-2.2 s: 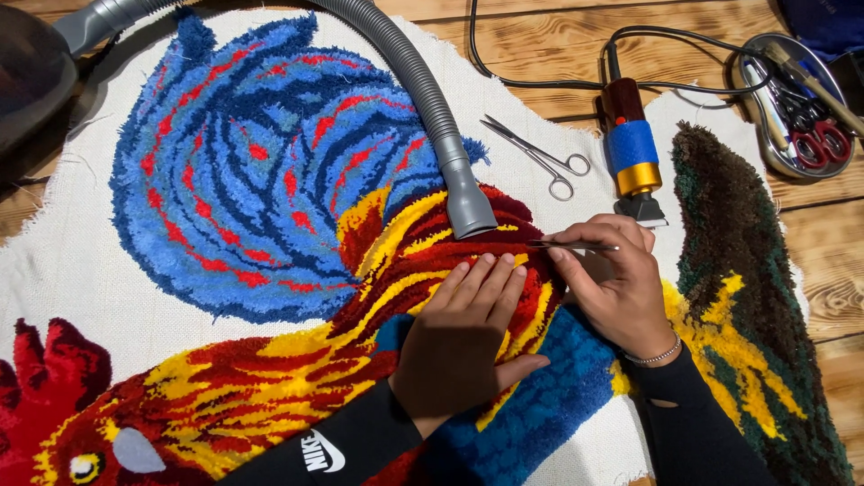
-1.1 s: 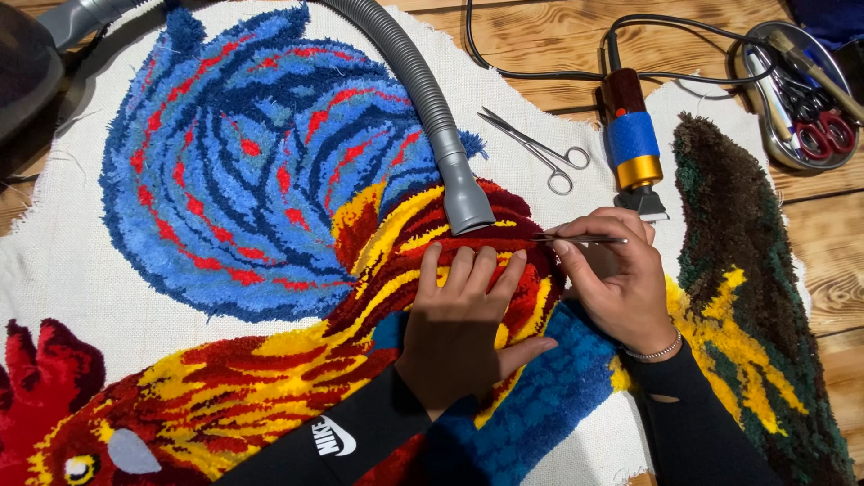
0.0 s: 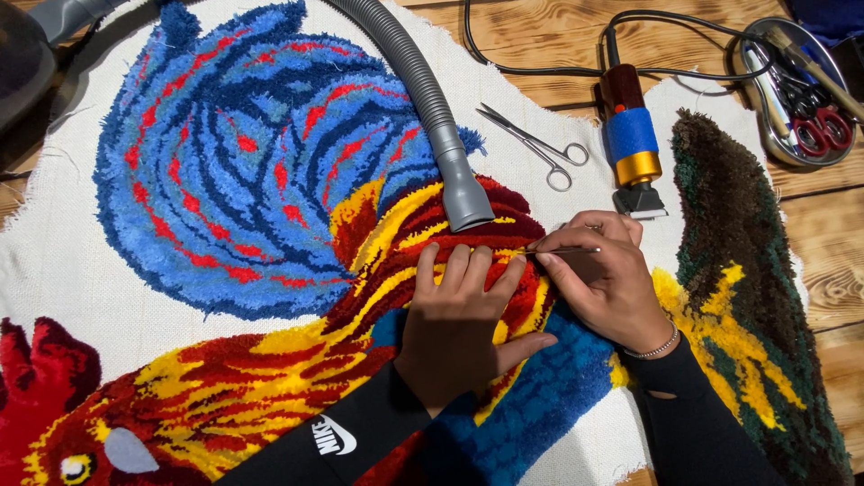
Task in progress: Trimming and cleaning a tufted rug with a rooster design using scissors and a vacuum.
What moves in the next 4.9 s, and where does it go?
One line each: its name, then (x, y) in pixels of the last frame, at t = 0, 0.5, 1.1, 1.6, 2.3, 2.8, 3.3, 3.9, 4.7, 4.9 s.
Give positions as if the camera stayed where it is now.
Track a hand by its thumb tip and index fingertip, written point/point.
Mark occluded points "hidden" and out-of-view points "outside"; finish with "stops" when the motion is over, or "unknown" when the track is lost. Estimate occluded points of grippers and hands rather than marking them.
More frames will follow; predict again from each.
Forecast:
metal tweezers: (562, 250) (560, 248) (561, 248) (563, 245) (565, 247) (582, 244) (564, 249) stops
right hand: (542, 262)/(541, 249) (542, 258)/(546, 244) (541, 260)/(545, 244) (545, 257)/(547, 243) (545, 257)/(548, 244) (559, 255)/(559, 244) (544, 260)/(545, 244) (541, 260)/(542, 244) (543, 257)/(544, 244) (548, 255)/(546, 243)

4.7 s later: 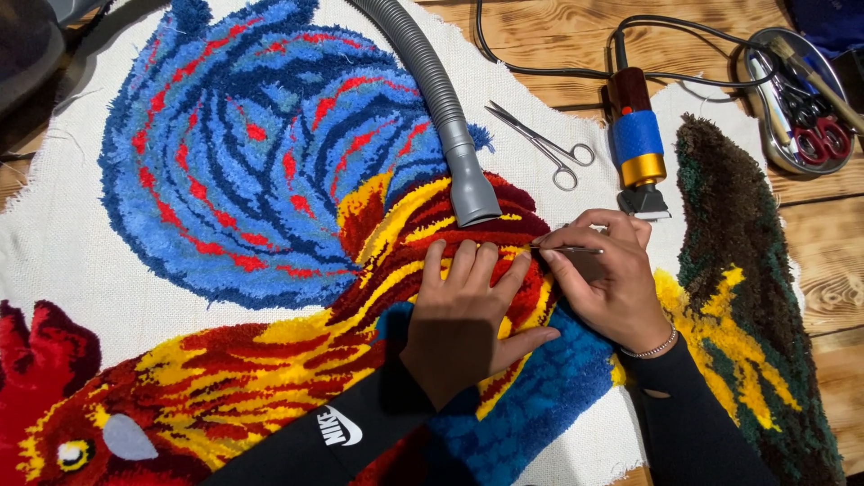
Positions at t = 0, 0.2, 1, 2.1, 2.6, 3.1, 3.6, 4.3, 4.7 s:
metal tweezers: (567, 248) (573, 247) (594, 232) (586, 232) (569, 238) (601, 221) (610, 217) (575, 235) (558, 244)
red handheld vacuum with grey hose: (423, 66) (423, 66) (423, 66) (423, 66) (423, 66) (423, 66) (423, 66) (423, 66) (407, 7)
left hand: (555, 335)/(520, 254) (556, 336)/(519, 253) (556, 334)/(526, 250) (556, 341)/(525, 245) (558, 345)/(525, 249) (556, 327)/(511, 229) (567, 336)/(510, 232) (504, 264)/(473, 238) (478, 148)/(423, 122)
right hand: (546, 257)/(547, 244) (551, 255)/(550, 243) (571, 239)/(577, 226) (561, 242)/(568, 229) (548, 249)/(548, 235) (580, 224)/(588, 213) (590, 220)/(599, 208) (597, 242)/(603, 231) (569, 167)/(574, 143)

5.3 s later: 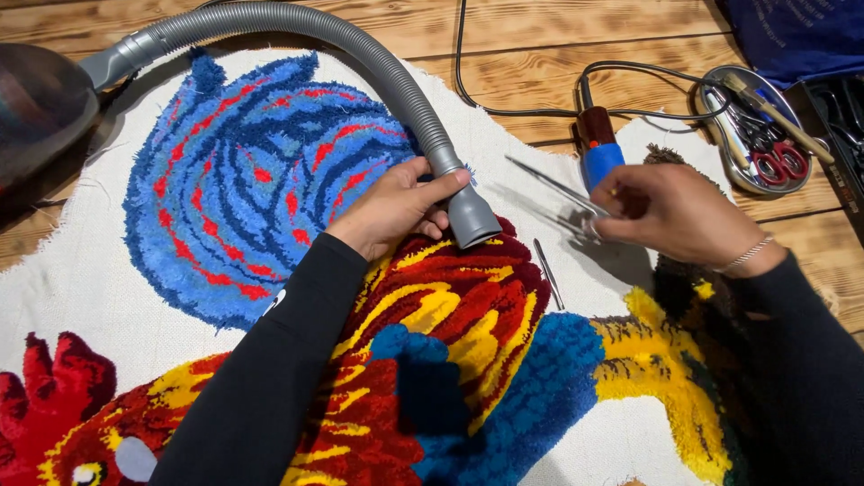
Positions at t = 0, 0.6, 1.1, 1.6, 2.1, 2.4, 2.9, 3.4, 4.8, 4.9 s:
long silver scissors: (567, 192) (581, 276) (579, 272) (574, 268) (570, 267) (572, 269) (571, 268) (569, 269) (600, 269) (602, 270)
red handheld vacuum with grey hose: (390, 76) (401, 90) (421, 89) (424, 89) (424, 88) (427, 89) (426, 89) (425, 90) (431, 41) (431, 38)
left hand: (465, 175)/(463, 181) (488, 189)/(471, 185) (488, 187)/(477, 185) (491, 188)/(483, 179) (490, 186)/(480, 179) (489, 184)/(479, 182) (489, 184)/(476, 181) (489, 186)/(480, 178) (492, 181)/(481, 152) (488, 185)/(479, 155)
right hand: (594, 226)/(597, 203) (615, 300)/(615, 287) (608, 300)/(609, 287) (608, 290)/(605, 282) (604, 291)/(609, 283) (607, 296)/(610, 284) (608, 289)/(608, 287) (605, 296)/(605, 288) (641, 306)/(647, 290) (641, 309)/(646, 289)

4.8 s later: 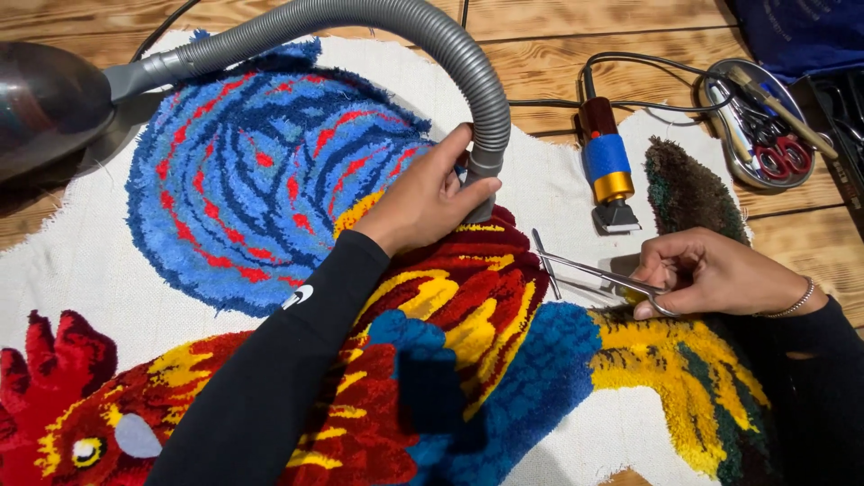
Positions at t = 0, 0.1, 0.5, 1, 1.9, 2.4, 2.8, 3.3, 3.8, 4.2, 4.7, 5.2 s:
long silver scissors: (605, 275) (607, 276) (584, 296) (568, 263) (562, 258) stops
red handheld vacuum with grey hose: (443, 38) (442, 36) (395, 45) (430, 56) (436, 62) (436, 64) (439, 65) stops
left hand: (499, 183)/(488, 153) (495, 187)/(487, 156) (458, 142)/(454, 126) (491, 172)/(484, 163) stops
right hand: (646, 314)/(652, 298) (646, 317)/(652, 298) (623, 331)/(627, 317) (606, 290)/(609, 277) (593, 285)/(601, 272) (601, 286)/(614, 270) (594, 286)/(611, 268) (600, 276)/(612, 267) (601, 273)/(612, 262) (599, 275)/(610, 261) (602, 271)/(609, 258) (594, 275)/(608, 263)

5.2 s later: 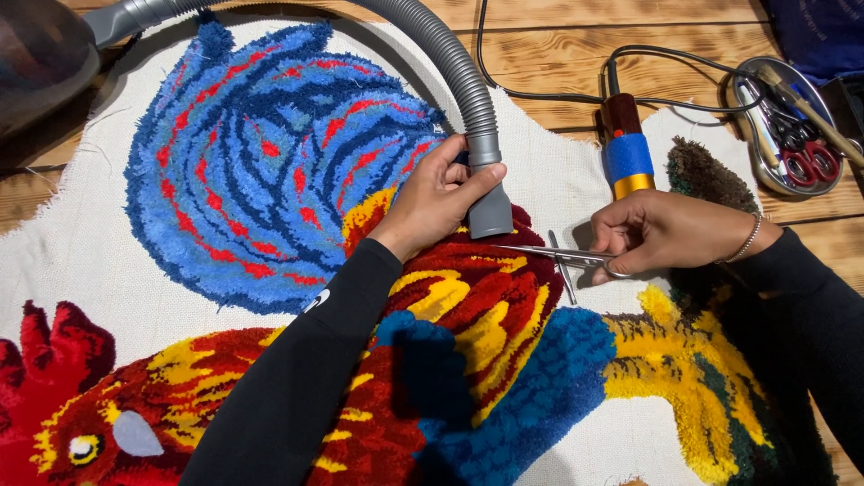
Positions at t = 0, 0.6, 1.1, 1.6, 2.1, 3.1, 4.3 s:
long silver scissors: (566, 254) (568, 253) (565, 246) (568, 253) (562, 254) (555, 255) (548, 249)
right hand: (601, 275)/(615, 263) (597, 278)/(609, 264) (605, 272)/(614, 255) (599, 277)/(617, 261) (597, 272)/(610, 262) (593, 281)/(612, 265) (583, 280)/(600, 260)

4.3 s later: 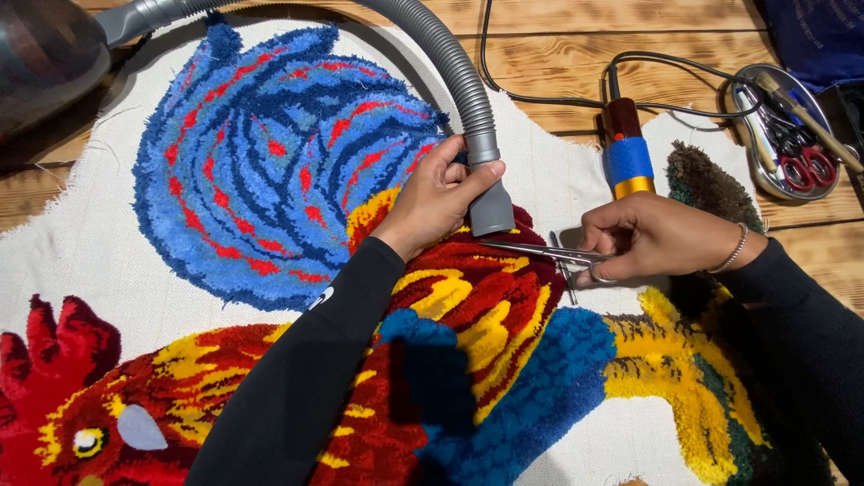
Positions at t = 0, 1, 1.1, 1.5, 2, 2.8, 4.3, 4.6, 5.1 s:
long silver scissors: (551, 252) (548, 248) (558, 249) (560, 246) (549, 242) (545, 143) (576, 115) (573, 152) (610, 127)
red handheld vacuum with grey hose: (452, 57) (420, 51) (421, 52) (428, 55) (424, 51) (414, 37) outside (281, 21) outside
left hand: (497, 164)/(493, 152) (466, 161)/(464, 156) (466, 162)/(465, 154) (480, 171)/(472, 163) (475, 162)/(470, 152) (472, 161)/(471, 157) outside (17, 35)/outside outside
right hand: (586, 283)/(603, 264) (583, 281)/(602, 267) (595, 278)/(611, 270) (592, 264)/(611, 257) (578, 257)/(600, 255) (536, 200)/(540, 192) (551, 159)/(557, 143) (551, 187)/(552, 172) (572, 164)/(584, 166)

